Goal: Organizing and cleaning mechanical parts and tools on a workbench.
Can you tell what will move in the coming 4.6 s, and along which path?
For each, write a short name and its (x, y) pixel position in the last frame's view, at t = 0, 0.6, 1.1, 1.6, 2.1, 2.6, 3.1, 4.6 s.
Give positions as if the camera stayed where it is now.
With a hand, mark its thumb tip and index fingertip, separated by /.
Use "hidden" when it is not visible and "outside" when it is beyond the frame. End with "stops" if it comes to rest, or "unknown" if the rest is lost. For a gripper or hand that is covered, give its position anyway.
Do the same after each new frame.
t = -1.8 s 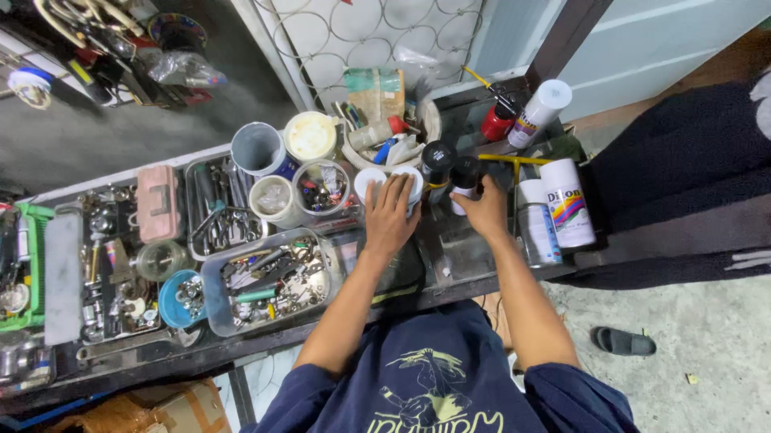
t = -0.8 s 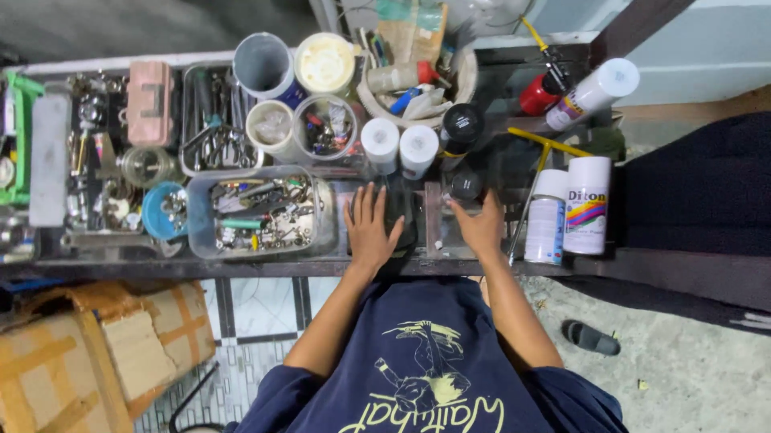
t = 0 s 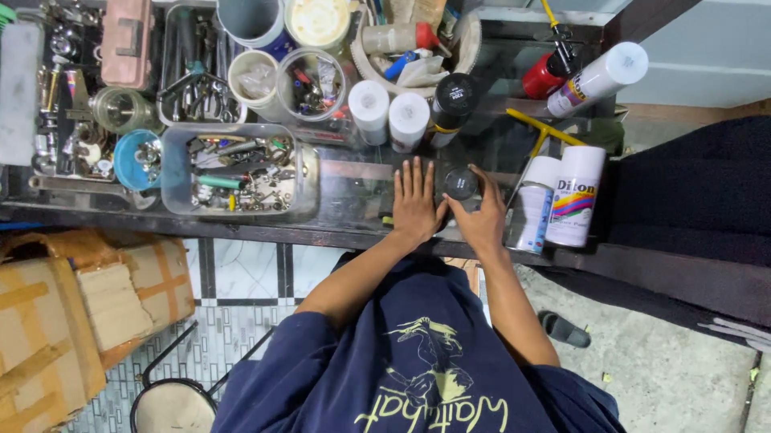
small black-capped spray can: (459, 188) (412, 189) (332, 166) (313, 153) stops
flat black zip pouch: (424, 196) (407, 211) (420, 199) stops
left hand: (447, 201)/(428, 162) (392, 208)/(381, 176) (333, 214)/(309, 181) (330, 210)/(305, 177) (317, 217)/(297, 182) (247, 218)/(260, 225) (252, 221)/(253, 231) (510, 228)/(522, 191)
right hand: (447, 196)/(473, 167) (392, 199)/(415, 171) (311, 182)/(321, 157) (291, 172)/(306, 136) (290, 181)/(317, 184) (279, 195)/(292, 199) (271, 197)/(288, 199) (536, 221)/(562, 205)

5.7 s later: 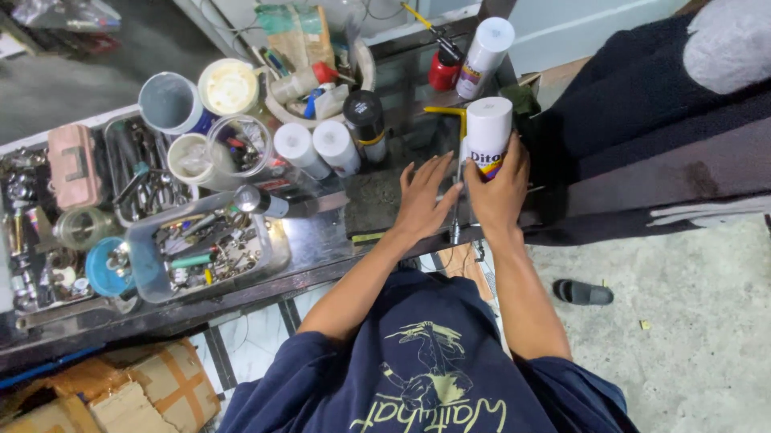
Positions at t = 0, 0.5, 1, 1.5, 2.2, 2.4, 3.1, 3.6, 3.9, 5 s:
white Diton spray can with rainbow label: (487, 142) (364, 181) (287, 218) (290, 217) (283, 197) stops
white spray can with blue label: (464, 150) (464, 150) (464, 150) (464, 150) (464, 150) (464, 150) (464, 150) (464, 150) (464, 150) (475, 165)
left hand: (459, 188)/(449, 153) (357, 209)/(340, 181) (284, 239)/(260, 218) (292, 241)/(265, 223) (299, 232)/(270, 218) (296, 231)/(273, 216) (304, 238)/(265, 217) (352, 215)/(329, 185) (388, 201)/(372, 169) (458, 198)/(459, 161)
right hand: (469, 163)/(515, 132) (359, 208)/(380, 166) (292, 238)/(295, 201) (298, 237)/(297, 205) (285, 224)/(288, 196) (286, 220)/(289, 193) (299, 220)/(299, 197) (357, 205)/(359, 180) (396, 198)/(401, 174) (469, 190)/(493, 157)

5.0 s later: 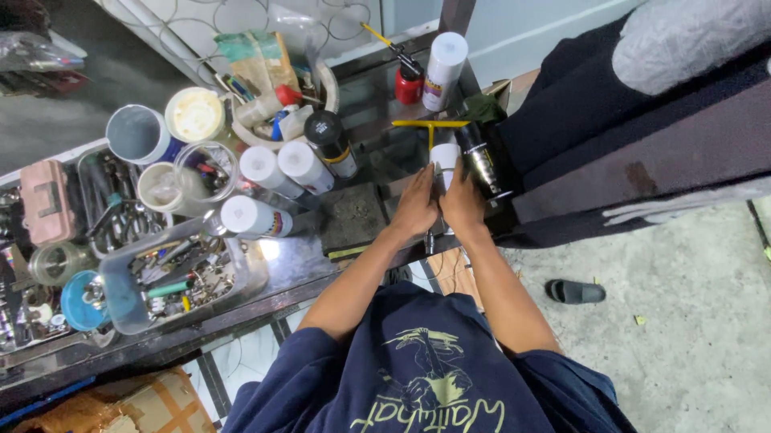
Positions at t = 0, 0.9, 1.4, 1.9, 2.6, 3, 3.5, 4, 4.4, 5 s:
white spray can with blue label: (446, 166) (447, 162) (417, 154) (329, 204) (256, 218) (251, 206) (238, 205) (251, 202) (285, 219) (303, 214)
left hand: (430, 199)/(429, 163) (434, 180)/(429, 156) (418, 193)/(409, 158) (344, 255)/(303, 204) (271, 279)/(222, 222) (260, 265)/(222, 220) (242, 269)/(204, 221) (253, 258)/(214, 215) (291, 256)/(255, 222) (303, 246)/(282, 230)
right hand: (441, 191)/(462, 156) (434, 167)/(461, 151) (400, 172)/(434, 140) (316, 232)/(334, 183) (186, 269)/(170, 168) (180, 244)/(169, 213) (162, 254)/(151, 219) (200, 247)/(186, 203) (254, 259)/(229, 208) (273, 246)/(264, 203)

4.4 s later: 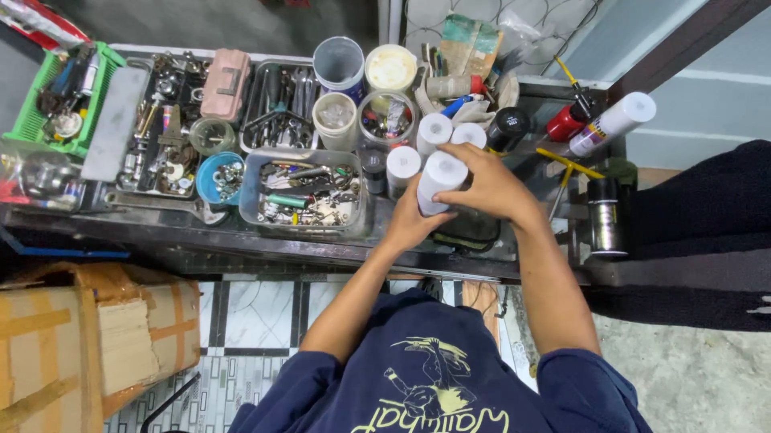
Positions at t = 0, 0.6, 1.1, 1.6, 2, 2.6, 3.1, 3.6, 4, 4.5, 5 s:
white spray can with blue label: (440, 183) (437, 188) (448, 169) (437, 172) (438, 168) stops
black Pylox spray can: (605, 218) (605, 218) (605, 218) (605, 218) (605, 218) (605, 218) (605, 218) (605, 218) (605, 218) (609, 195) (573, 182)
left hand: (454, 214)/(434, 171) (439, 214)/(423, 192) (455, 238)/(445, 213) (439, 219)/(425, 199) (427, 208)/(423, 197) (437, 204)/(434, 193) (483, 198)/(488, 173) (559, 202)/(574, 171) (584, 213)/(600, 180) (567, 213)/(574, 188) (505, 224)/(494, 190)
right hand: (441, 200)/(441, 148) (432, 200)/(442, 159) (440, 183)/(460, 142) (428, 190)/(448, 146) (433, 189)/(445, 148) (434, 184)/(449, 145) (493, 184)/(507, 159) (570, 208)/(590, 187) (607, 219)/(652, 199) (603, 215)/(656, 193) (569, 196)/(625, 175)

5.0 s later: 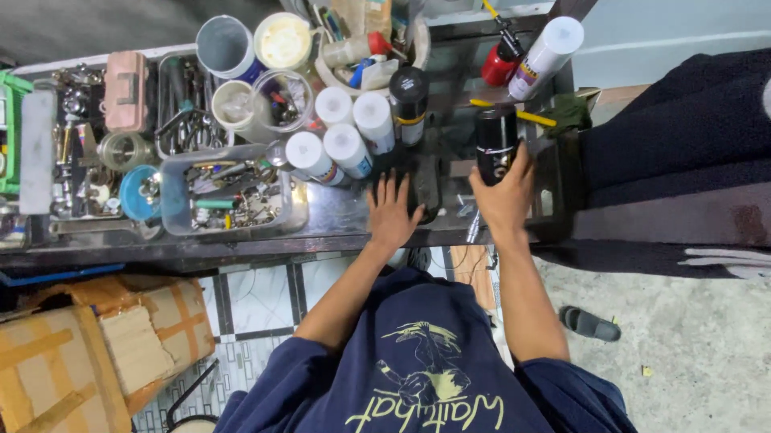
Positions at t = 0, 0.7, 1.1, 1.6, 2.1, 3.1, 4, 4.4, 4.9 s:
black Pylox spray can: (496, 147) (440, 168) (399, 175) (381, 167) (380, 165) (391, 160) stops
flat black zip pouch: (410, 186) (410, 186) (410, 186) (410, 186) (410, 186) (410, 186) (440, 204) (437, 207) (464, 205)
left hand: (422, 206)/(404, 173) (441, 213)/(432, 179) (386, 211)/(373, 180) (378, 217)/(356, 181) (366, 216)/(348, 180) (379, 217)/(370, 185) (417, 212)/(404, 180) (405, 214)/(388, 188) (431, 214)/(428, 185)
right hand: (474, 170)/(524, 139) (422, 190)/(459, 158) (377, 198)/(402, 168) (367, 189)/(386, 164) (361, 193)/(385, 159) (391, 197)/(404, 169) (413, 179)/(421, 167) (398, 186)/(408, 168) (436, 183)/(442, 160)

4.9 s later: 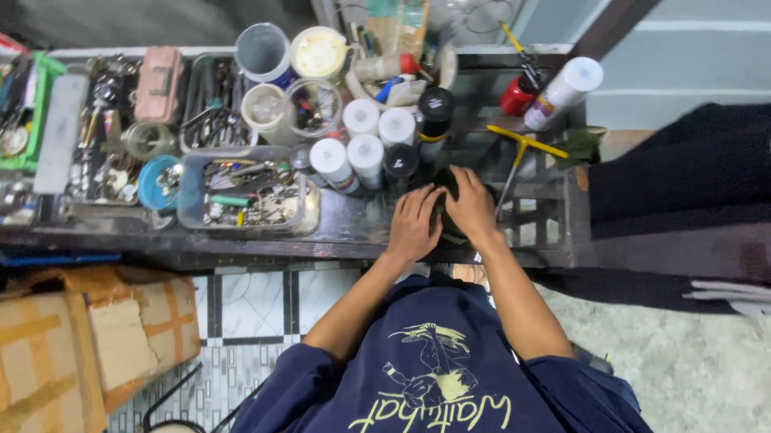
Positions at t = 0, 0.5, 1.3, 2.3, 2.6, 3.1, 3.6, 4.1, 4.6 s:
tall white spray can with purple label: (563, 94) (563, 94) (556, 93) (522, 134) (464, 178) (424, 204) (400, 205) (334, 209) (324, 186)
left hand: (439, 217)/(438, 188) (522, 160)/(526, 119) (543, 130)/(551, 81) (542, 169)/(528, 108) (480, 217)/(458, 159) (427, 242)/(407, 199) (405, 235)/(379, 201) (333, 230)/(293, 211) (311, 211)/(280, 188)
right hand: (445, 188)/(452, 166) (524, 159)/(551, 128) (547, 98)/(595, 72) (539, 141)/(554, 104) (464, 176)/(474, 119) (392, 219)/(407, 173) (369, 228)/(377, 176) (319, 239)/(284, 198) (311, 209)/(276, 175)

